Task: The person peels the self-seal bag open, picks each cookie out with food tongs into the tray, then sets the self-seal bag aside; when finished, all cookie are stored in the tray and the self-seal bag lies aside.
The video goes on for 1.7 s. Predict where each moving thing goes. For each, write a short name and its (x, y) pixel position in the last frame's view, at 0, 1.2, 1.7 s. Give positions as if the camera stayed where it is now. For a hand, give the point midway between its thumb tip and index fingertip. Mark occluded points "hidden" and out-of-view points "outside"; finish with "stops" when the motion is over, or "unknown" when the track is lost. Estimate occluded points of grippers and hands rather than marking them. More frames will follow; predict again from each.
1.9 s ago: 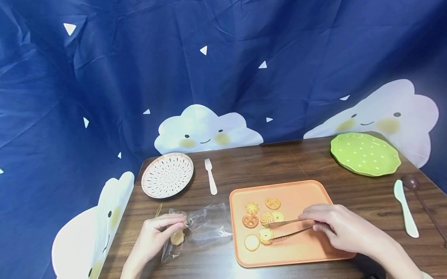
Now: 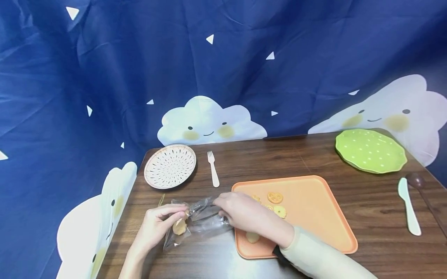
brown food tongs: (204, 211) (199, 208) (217, 202)
right hand: (224, 211) (217, 205) (240, 201)

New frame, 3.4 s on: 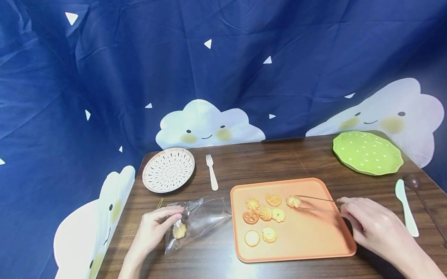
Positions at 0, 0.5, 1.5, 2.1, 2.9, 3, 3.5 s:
brown food tongs: (320, 202) (313, 202) (218, 210) (202, 220) (204, 223) (205, 223) (216, 217)
golden swirl cookie: (180, 231) (180, 231) (180, 231) (180, 231) (188, 236) (189, 237) (199, 231)
right hand: (350, 214) (339, 208) (233, 203) (213, 216) (217, 213) (218, 213) (229, 207)

